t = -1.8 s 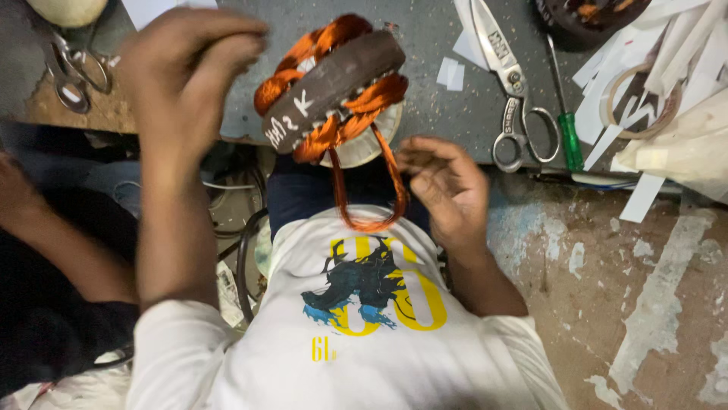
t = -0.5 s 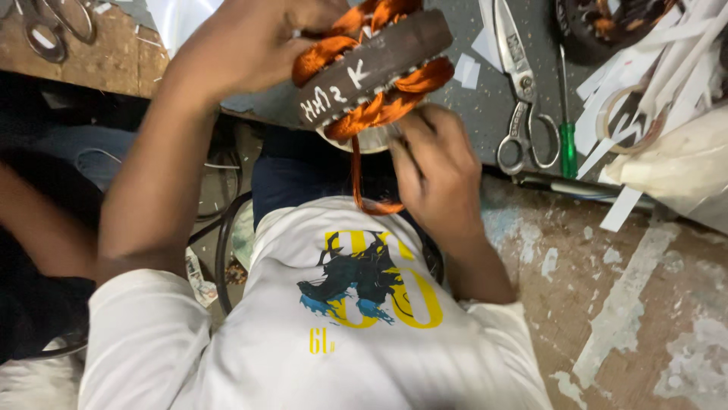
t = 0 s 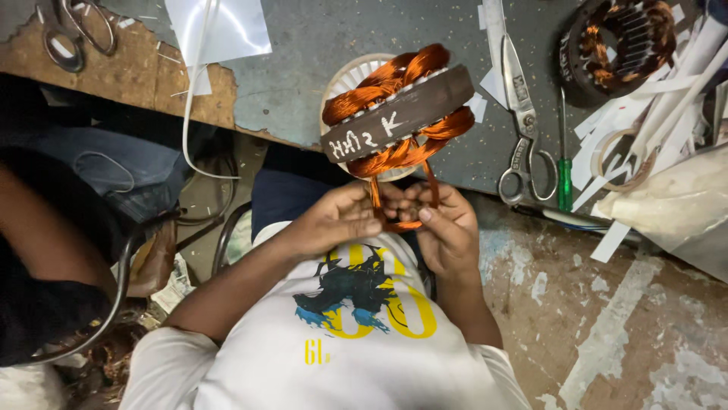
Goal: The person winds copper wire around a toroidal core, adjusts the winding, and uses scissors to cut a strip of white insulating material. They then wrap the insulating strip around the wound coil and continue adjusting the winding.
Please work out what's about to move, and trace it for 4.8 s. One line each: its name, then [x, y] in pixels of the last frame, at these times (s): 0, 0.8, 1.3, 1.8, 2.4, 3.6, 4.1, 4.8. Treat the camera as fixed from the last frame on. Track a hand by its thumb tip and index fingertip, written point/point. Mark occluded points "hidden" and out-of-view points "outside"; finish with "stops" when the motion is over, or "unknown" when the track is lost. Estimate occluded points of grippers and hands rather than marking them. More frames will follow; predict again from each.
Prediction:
copper-wound stator core with white lettering: [396, 114] [387, 116] [384, 107] [385, 89] [384, 95] [390, 97] [372, 97] [371, 108]
left hand: [373, 230]/[392, 204] [378, 215]/[378, 214] [383, 253]/[420, 229] [414, 207]/[418, 195] [389, 207]/[400, 191] [351, 34]/outside [344, 88]/[353, 74] [350, 118]/[353, 89]
right hand: [425, 211]/[423, 195] [445, 209]/[427, 200] [436, 208]/[423, 196] [394, 249]/[374, 192] [429, 176]/[450, 163] [413, 141]/[418, 119] [400, 146]/[405, 138] [389, 144]/[401, 135]

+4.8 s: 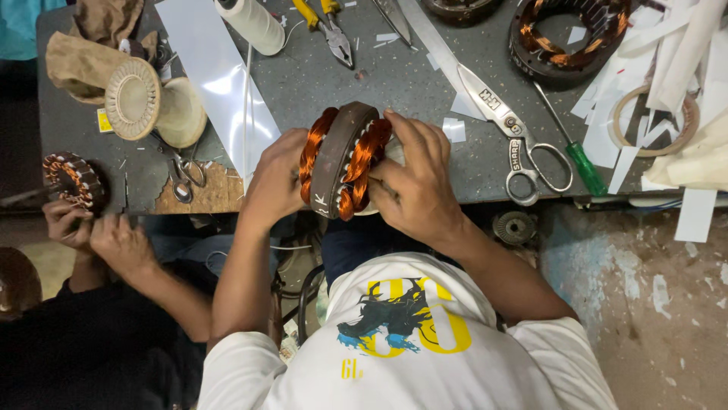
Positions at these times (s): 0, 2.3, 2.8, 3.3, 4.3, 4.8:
copper-wound stator core with white lettering: [342, 161] hidden [352, 154] [366, 162] [376, 164] [378, 172]
small white insulation paper piece: [455, 133] [438, 185] hidden hidden hidden hidden
right hand: [372, 183]/[378, 172] [435, 189]/[437, 180] [393, 178]/[391, 172] [399, 182]/[401, 176] [400, 151]/[400, 151] [401, 150]/[409, 153]

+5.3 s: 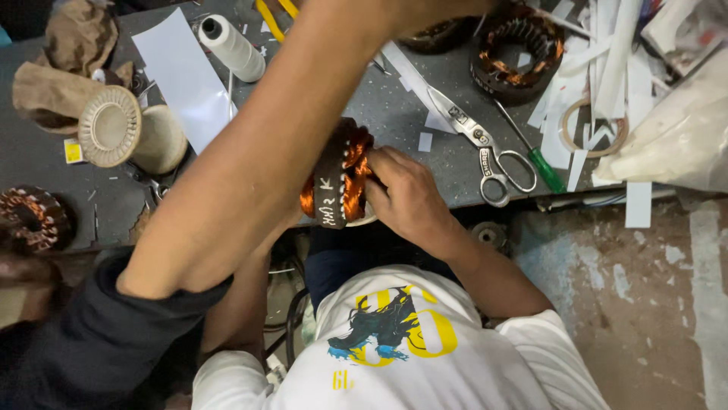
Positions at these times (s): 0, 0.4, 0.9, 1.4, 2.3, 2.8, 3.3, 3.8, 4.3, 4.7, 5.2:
copper-wound stator core with white lettering: [337, 175] [331, 169] [325, 166] [327, 167] [325, 165] [327, 166] [327, 166] [327, 166] [333, 159] stops
small white insulation paper piece: [425, 141] [425, 141] [425, 141] [425, 141] [425, 141] [412, 189] [376, 234] [376, 239] [373, 162] hidden hidden
left hand: [391, 57]/[412, 31] [311, 168]/[309, 140] [296, 162]/[299, 149] [307, 167]/[306, 146] [318, 156]/[315, 132] [322, 260]/[313, 255] [366, 239]/[373, 226] [367, 242]/[368, 233] [294, 162]/[293, 154] [326, 157]/[324, 149] [330, 150]/[329, 147]
right hand: [369, 176]/[372, 165] [365, 167]/[363, 159] [356, 166]/[359, 157] [357, 166]/[358, 157] [358, 165]/[365, 141] [412, 220]/[413, 197] [384, 243]/[384, 224] [385, 248]/[385, 237] [384, 170]/[386, 164] [378, 160]/[380, 152] [374, 158]/[376, 151]

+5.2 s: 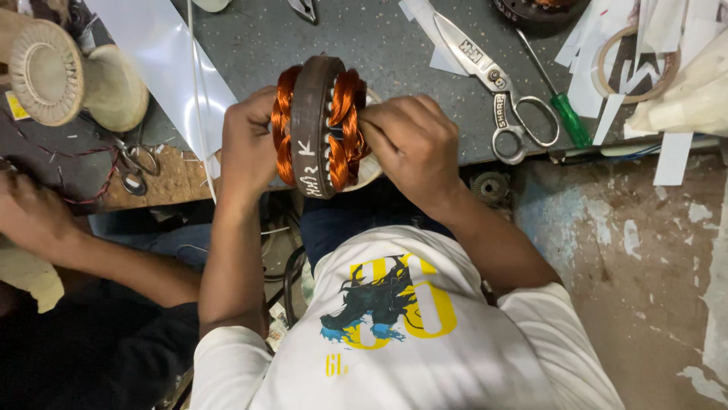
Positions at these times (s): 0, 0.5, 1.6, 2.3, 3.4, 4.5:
copper-wound stator core with white lettering: [318, 126] [317, 126] [316, 139] [314, 126] [315, 143] [331, 139]
left hand: [310, 111]/[309, 106] [305, 115]/[308, 102] [284, 143]/[289, 122] [284, 122]/[258, 50] [320, 194]/[257, 148] [333, 186]/[290, 136]
right hand: [364, 120]/[366, 113] [381, 144]/[361, 125] [360, 152]/[366, 129] [364, 137]/[372, 67] [357, 167]/[361, 147] [375, 165]/[369, 149]

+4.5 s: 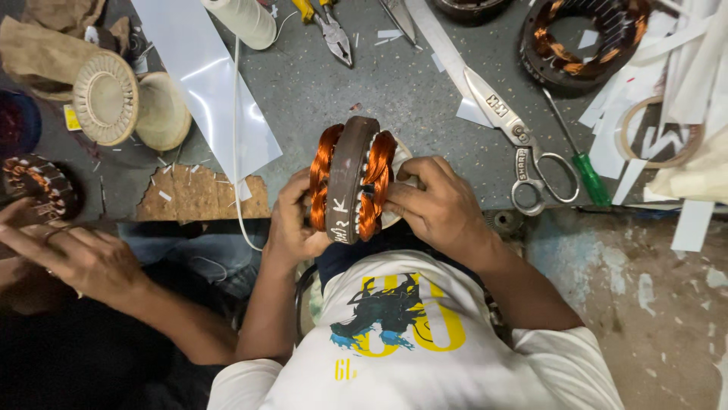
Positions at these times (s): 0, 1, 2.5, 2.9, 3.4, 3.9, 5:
copper-wound stator core with white lettering: [351, 179] [375, 150] [397, 134] [397, 131] [399, 130] [402, 124] [297, 195]
empty white plastic spool: [394, 182] [394, 182] [394, 182] [394, 182] [394, 182] [394, 182] [230, 44]
left hand: [348, 221]/[313, 173] [348, 215]/[345, 186] [341, 187]/[347, 182] [352, 196]/[357, 177] [351, 197]/[349, 184] [342, 190]/[348, 181] [312, 277]/[302, 250]
right hand: [391, 205]/[386, 190] [411, 198]/[415, 191] [423, 172]/[439, 173] [435, 163]/[437, 170] [425, 175]/[430, 163] [429, 161]/[432, 159] [322, 151]/[308, 110]

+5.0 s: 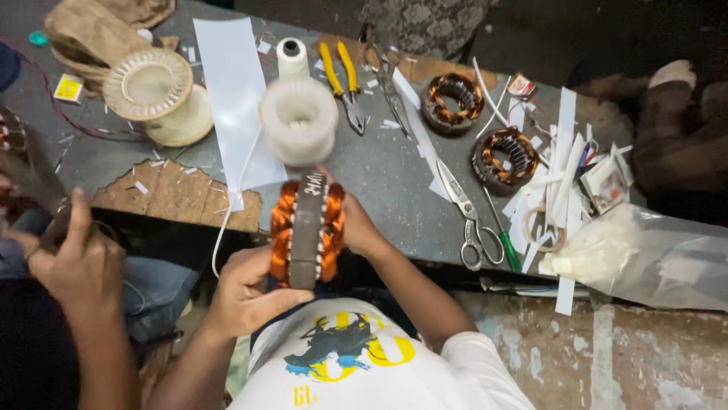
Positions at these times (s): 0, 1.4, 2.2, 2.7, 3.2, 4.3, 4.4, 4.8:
copper-wound stator core with white lettering: [307, 231] [354, 211] [347, 206] [347, 206] [348, 204] [338, 205] stops
empty white plastic spool: [298, 120] [271, 115] stops
left hand: [305, 297]/[306, 271] [354, 188]/[356, 183] [320, 297]/[330, 289] [294, 191]/[299, 181] [284, 233]/[290, 222] outside outside [349, 259]/[362, 265]
right hand: [315, 214]/[315, 182] [398, 230]/[394, 223] [348, 274]/[344, 262] [371, 281]/[363, 273] [315, 260]/[337, 209] [317, 254]/[311, 250] [318, 271]/[306, 268] [321, 334]/[304, 329]

